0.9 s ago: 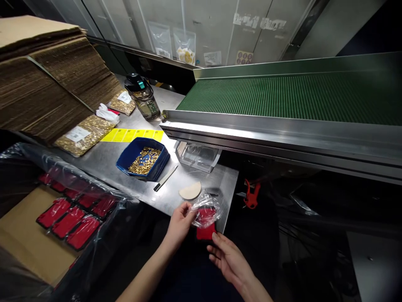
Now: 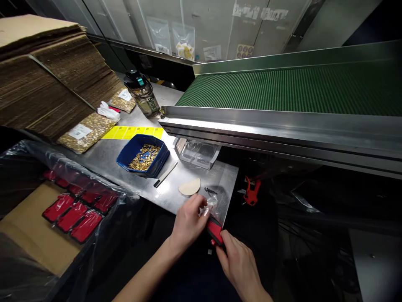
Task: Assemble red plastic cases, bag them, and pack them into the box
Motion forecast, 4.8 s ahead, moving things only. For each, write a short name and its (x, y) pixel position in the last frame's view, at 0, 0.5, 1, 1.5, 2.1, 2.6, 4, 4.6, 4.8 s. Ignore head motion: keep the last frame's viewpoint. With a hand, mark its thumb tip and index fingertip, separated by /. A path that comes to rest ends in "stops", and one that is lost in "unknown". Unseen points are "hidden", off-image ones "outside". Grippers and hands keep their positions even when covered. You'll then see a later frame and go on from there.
red plastic case with black trim: (214, 228) (222, 225) (201, 231) (208, 243) (210, 249) (198, 259) (194, 259) (194, 261) (194, 263)
clear plastic bag: (209, 207) (215, 213) (197, 230) (206, 242) (212, 245) (201, 253) (200, 254) (198, 255) (198, 257)
left hand: (208, 207)/(207, 210) (215, 231)/(219, 231) (227, 249)/(233, 253) (210, 254)/(214, 212) (219, 280)/(216, 219) (193, 244)/(216, 234) (198, 237)/(215, 243) (205, 231)/(219, 243) (206, 233)/(214, 249)
right hand: (222, 245)/(218, 243) (227, 237)/(226, 237) (219, 243)/(221, 245) (216, 251)/(212, 244) (223, 238)/(225, 252) (219, 268)/(214, 241) (241, 219)/(241, 214) (219, 239)/(220, 232) (222, 262)/(218, 237)

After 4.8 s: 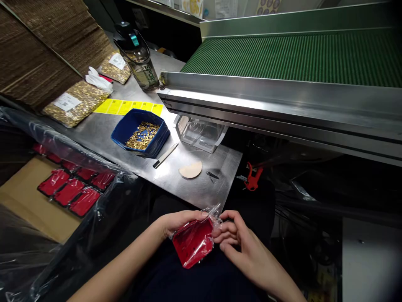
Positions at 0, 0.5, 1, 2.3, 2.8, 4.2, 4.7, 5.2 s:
red plastic case with black trim: (193, 242) (198, 252) (193, 252) (207, 244) (207, 244) (196, 229) (198, 232) (204, 226)
clear plastic bag: (197, 237) (199, 252) (198, 251) (207, 246) (207, 246) (193, 230) (198, 231) (206, 225)
left hand: (206, 215)/(213, 229) (215, 227)/(214, 248) (212, 228)/(219, 236) (214, 292)/(222, 218) (217, 279)/(220, 230) (201, 267)/(202, 206) (195, 243)/(208, 220) (200, 249)/(213, 242)
right hand: (222, 242)/(219, 219) (221, 233)/(212, 226) (218, 230)/(219, 235) (214, 249)/(222, 276) (215, 250)/(224, 277) (201, 230)/(210, 253) (208, 243)/(215, 260) (208, 244)/(213, 263)

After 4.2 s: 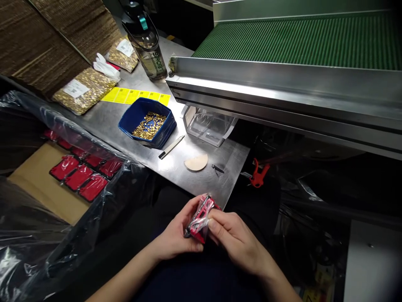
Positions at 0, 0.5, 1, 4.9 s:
red plastic case with black trim: (200, 219) (203, 222) (209, 217) (34, 218)
clear plastic bag: (200, 219) (203, 221) (209, 216) (35, 217)
left hand: (205, 255)/(207, 197) (199, 233)/(214, 211) (204, 238)/(218, 232) unknown
right hand: (207, 220)/(215, 243) (213, 233)/(219, 250) (213, 234)/(217, 253) (202, 188)/(200, 189)

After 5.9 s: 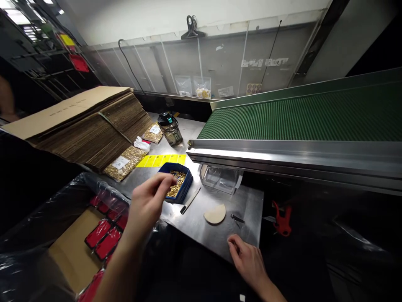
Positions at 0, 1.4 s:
left hand: (174, 182)/(174, 183) (214, 242)/(208, 227)
right hand: (232, 243)/(229, 243) (229, 253)/(221, 245)

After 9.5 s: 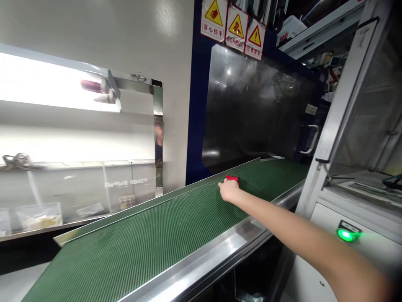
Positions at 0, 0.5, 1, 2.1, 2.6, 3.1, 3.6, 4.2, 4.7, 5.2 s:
red plastic case with black trim: (232, 181) (231, 190) (205, 251) hidden hidden hidden hidden hidden hidden hidden
right hand: (220, 189)/(222, 184) (230, 182)/(232, 183) (211, 244)/(209, 251) unknown

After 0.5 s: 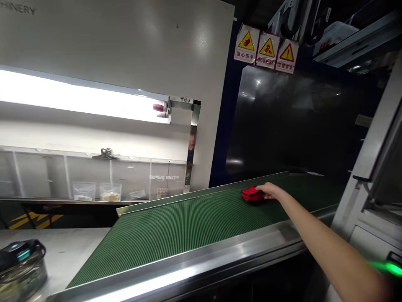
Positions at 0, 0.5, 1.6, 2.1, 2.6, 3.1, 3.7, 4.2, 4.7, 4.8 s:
red plastic case with black trim: (252, 195) (226, 236) hidden hidden hidden hidden hidden hidden hidden hidden
right hand: (252, 188)/(254, 189) (231, 232)/(229, 238) unknown

